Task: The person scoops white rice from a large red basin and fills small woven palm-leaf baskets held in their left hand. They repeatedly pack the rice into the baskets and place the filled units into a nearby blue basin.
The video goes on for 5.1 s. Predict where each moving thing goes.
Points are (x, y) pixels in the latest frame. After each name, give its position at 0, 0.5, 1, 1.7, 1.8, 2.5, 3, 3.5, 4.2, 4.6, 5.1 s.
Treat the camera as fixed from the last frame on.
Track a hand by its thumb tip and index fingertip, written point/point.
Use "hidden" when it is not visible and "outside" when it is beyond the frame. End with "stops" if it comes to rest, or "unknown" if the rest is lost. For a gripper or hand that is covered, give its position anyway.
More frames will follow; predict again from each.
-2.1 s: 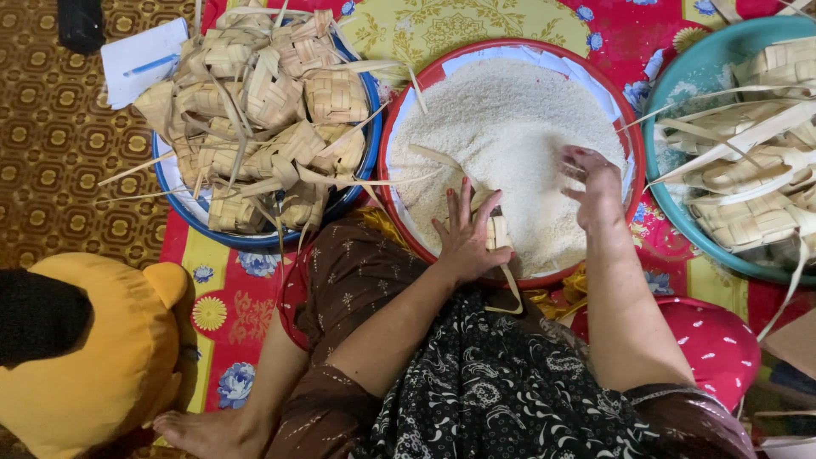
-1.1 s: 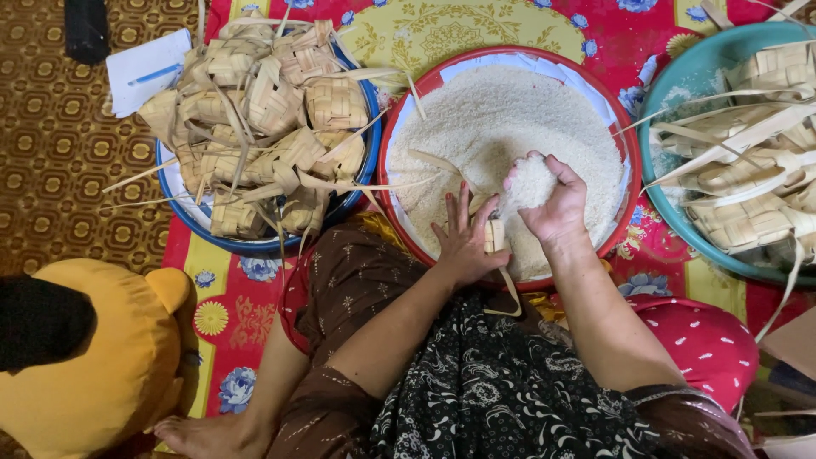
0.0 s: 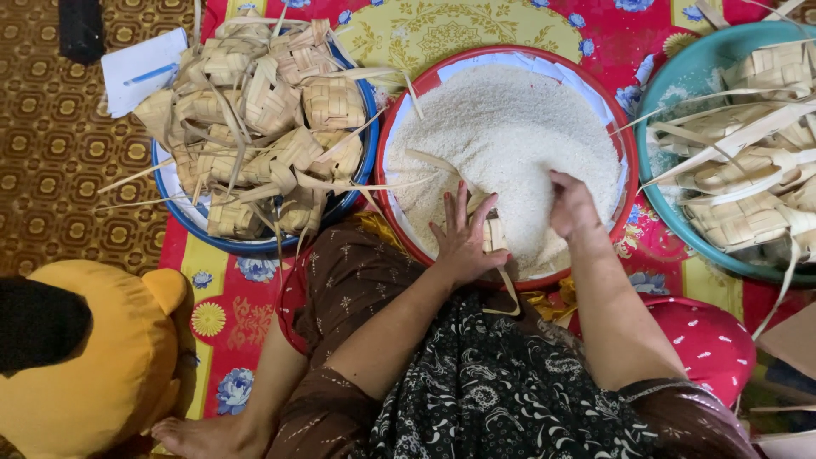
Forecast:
right hand: (552, 180)/(546, 176) (555, 158)/(537, 157) (545, 156)/(526, 157) (558, 177)/(553, 178) (541, 177)/(536, 173) (546, 157)/(528, 155) (539, 155)/(520, 156) (543, 155)/(526, 155) (551, 174)/(536, 175) (541, 161)/(526, 160) (541, 160)/(525, 165)

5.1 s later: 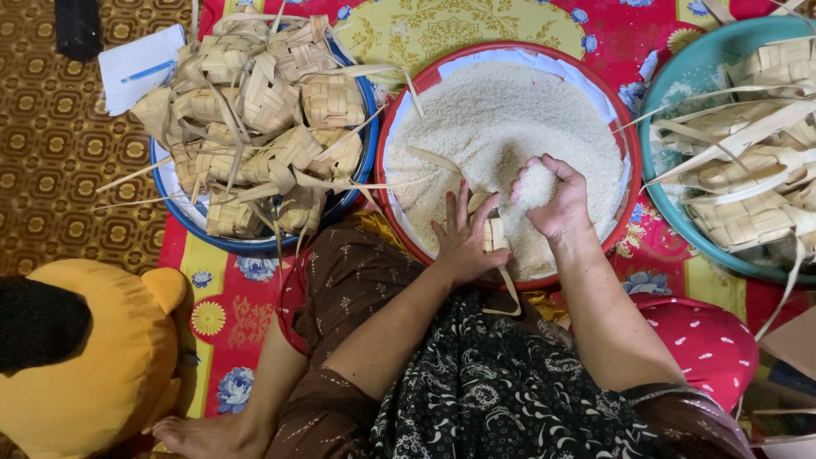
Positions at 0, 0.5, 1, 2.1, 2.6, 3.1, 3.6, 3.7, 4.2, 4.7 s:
right hand: (544, 158)/(529, 164) (541, 157)/(526, 165) (542, 157)/(526, 168) (563, 152)/(544, 154) (547, 174)/(540, 170) (544, 159)/(532, 156) (542, 156)/(524, 164) (540, 158)/(522, 165) (551, 176)/(545, 174) (551, 155)/(537, 159)

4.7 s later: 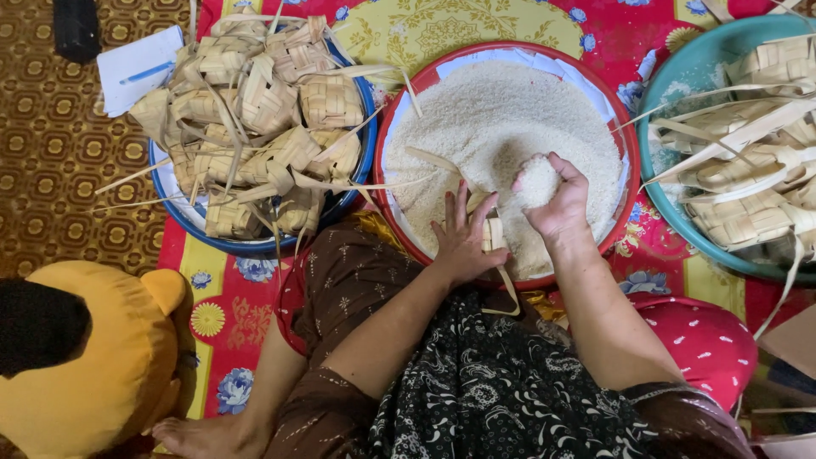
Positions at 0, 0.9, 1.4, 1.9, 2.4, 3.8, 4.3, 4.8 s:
right hand: (551, 154)/(537, 158) (541, 156)/(527, 164) (531, 159)/(521, 167) (528, 159)/(518, 167) (558, 184)/(548, 182) (527, 161)/(518, 165) stops

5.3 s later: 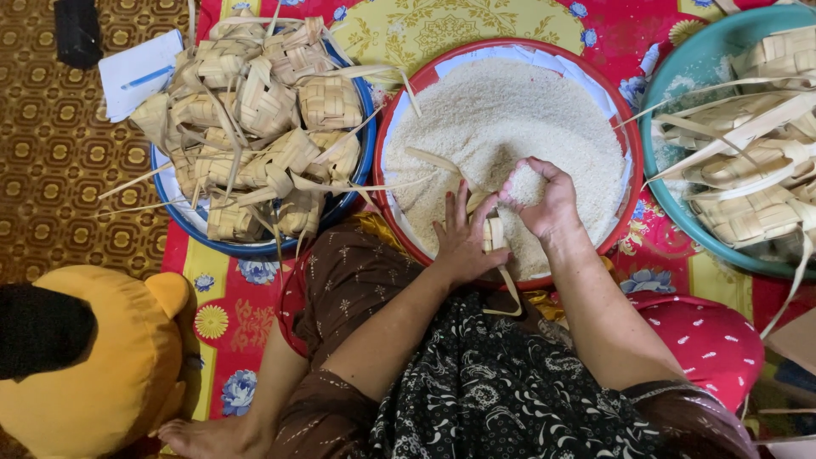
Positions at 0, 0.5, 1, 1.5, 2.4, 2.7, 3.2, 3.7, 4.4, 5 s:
right hand: (533, 159)/(521, 165) (534, 161)/(522, 167) (534, 162)/(522, 167) (530, 163)/(520, 169) (535, 156)/(525, 163) (529, 161)/(519, 167) (556, 176)/(553, 171) (542, 155)/(529, 152) (537, 153)/(520, 158) (537, 169)/(523, 170)

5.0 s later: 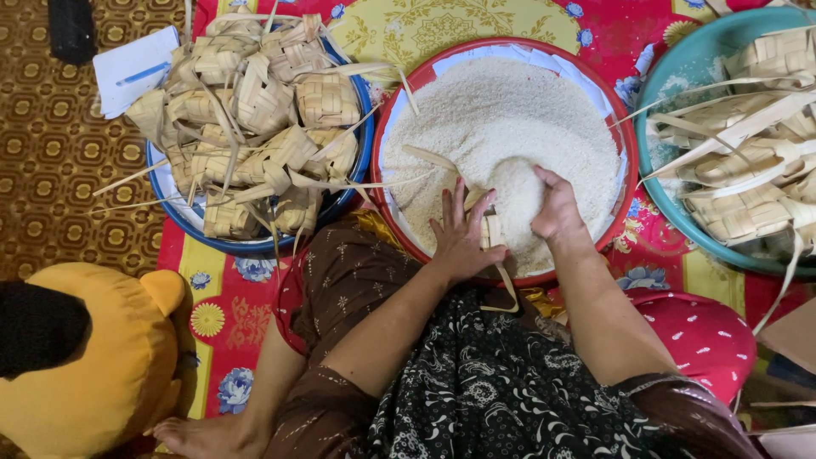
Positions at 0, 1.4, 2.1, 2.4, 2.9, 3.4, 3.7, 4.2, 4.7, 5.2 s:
right hand: (534, 169)/(520, 170) (524, 255)/(501, 258) (549, 166)/(540, 149) (527, 172)/(547, 169) (529, 159)/(525, 154) (539, 156)/(531, 152) (543, 175)/(538, 174) (540, 156)/(523, 153) (532, 160)/(517, 161) (535, 179)/(531, 177)

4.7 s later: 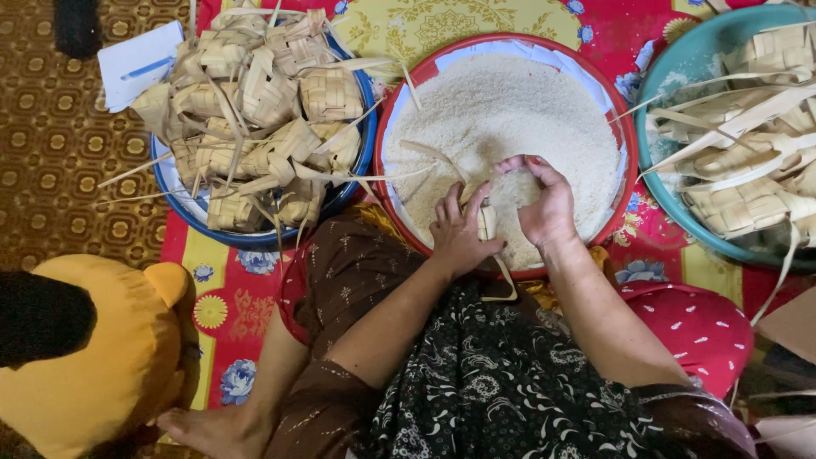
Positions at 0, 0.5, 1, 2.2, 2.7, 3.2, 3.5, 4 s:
right hand: (531, 161)/(516, 162) (534, 180)/(530, 178) (538, 158)/(521, 154) (538, 167)/(523, 165) (539, 161)/(526, 156) (492, 194)/(491, 198) (482, 194)/(482, 195) (478, 201)/(482, 195)

